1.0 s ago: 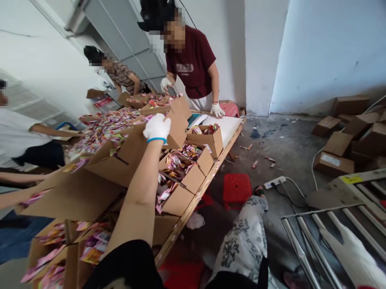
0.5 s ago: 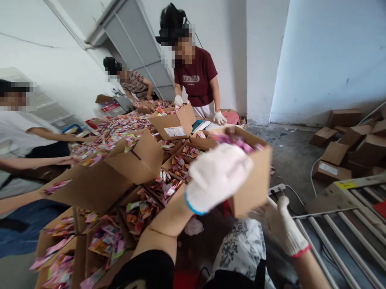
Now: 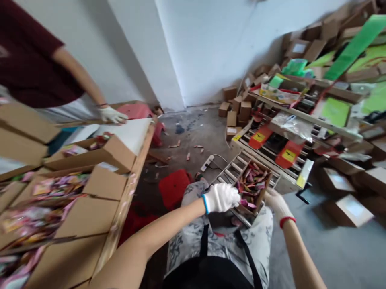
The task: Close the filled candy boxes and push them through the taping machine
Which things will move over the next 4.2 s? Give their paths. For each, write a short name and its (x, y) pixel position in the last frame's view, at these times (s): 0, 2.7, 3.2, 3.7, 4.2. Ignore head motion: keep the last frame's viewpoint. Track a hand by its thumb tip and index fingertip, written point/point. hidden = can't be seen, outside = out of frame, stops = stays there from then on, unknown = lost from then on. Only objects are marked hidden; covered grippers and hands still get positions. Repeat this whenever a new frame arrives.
small cardboard candy box: (21, 136) outside (208, 167) (255, 191) (258, 184)
left hand: (237, 203)/(234, 198) outside (200, 198)/(197, 194) (243, 201)/(243, 188) (253, 191)/(256, 180)
right hand: (267, 180)/(268, 177) (193, 179)/(197, 171) unknown

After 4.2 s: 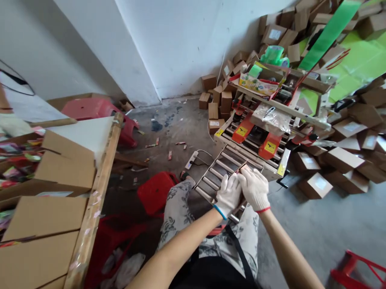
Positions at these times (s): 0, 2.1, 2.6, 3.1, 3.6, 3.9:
small cardboard candy box: (51, 165) (52, 172) (135, 167) (232, 185) (235, 188) (233, 183)
left hand: (239, 189)/(242, 178) (21, 167)/(16, 178) (151, 178)/(143, 183) (260, 197)/(258, 190) (235, 216)/(230, 196) (233, 196)/(230, 192)
right hand: (240, 175)/(240, 173) (185, 182)/(187, 177) unknown

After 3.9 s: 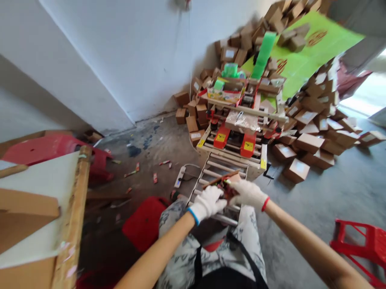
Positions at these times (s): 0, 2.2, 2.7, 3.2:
small cardboard candy box: (25, 218) outside (168, 193) (225, 194)
left hand: (225, 201)/(222, 198) outside (200, 202)/(194, 205) (224, 212)/(215, 194)
right hand: (230, 202)/(229, 188) (145, 206)/(152, 196) unknown

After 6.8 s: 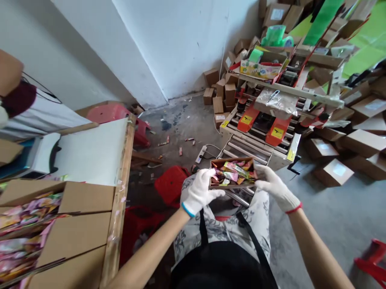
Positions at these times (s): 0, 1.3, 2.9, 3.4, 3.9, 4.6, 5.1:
small cardboard candy box: (8, 151) (8, 151) (75, 141) (235, 169) (245, 175) (235, 160) (236, 171)
left hand: (228, 192)/(221, 172) (227, 172)/(222, 162) unknown
right hand: (248, 188)/(247, 170) (237, 181)/(236, 170) (156, 151)/(151, 153) (248, 168)/(249, 163) (254, 194)/(251, 177) (249, 160)/(252, 151) (251, 179)/(250, 167)

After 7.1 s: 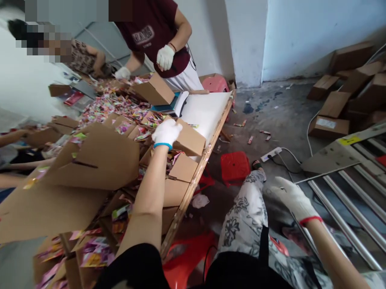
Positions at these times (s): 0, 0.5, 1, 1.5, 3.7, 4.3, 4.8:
small cardboard candy box: (184, 138) (268, 167) outside outside hidden hidden hidden
long cardboard candy box: (96, 157) (96, 157) hidden hidden (54, 183) (354, 211) (368, 252)
left hand: (181, 126)/(177, 130) (318, 211)/(307, 192) outside (369, 242)/(360, 237) (61, 151)/(61, 170) (331, 265)/(300, 232) (348, 287)/(344, 257)
right hand: (274, 183)/(275, 178) (258, 174)/(258, 168) outside (372, 255)/(382, 259) unknown

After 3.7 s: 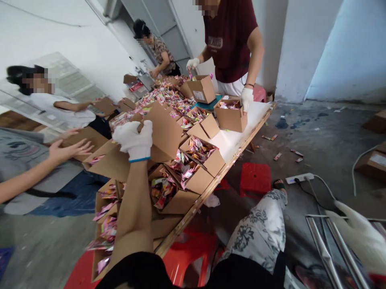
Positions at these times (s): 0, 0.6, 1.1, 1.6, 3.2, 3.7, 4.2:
long cardboard candy box: (147, 140) outside outside outside hidden hidden hidden
small cardboard candy box: (231, 115) (231, 115) (231, 115) (231, 115) (229, 113) (281, 162) outside
left hand: (150, 120)/(146, 133) outside/(341, 254) outside outside/(378, 226) (250, 106)/(241, 100) unknown

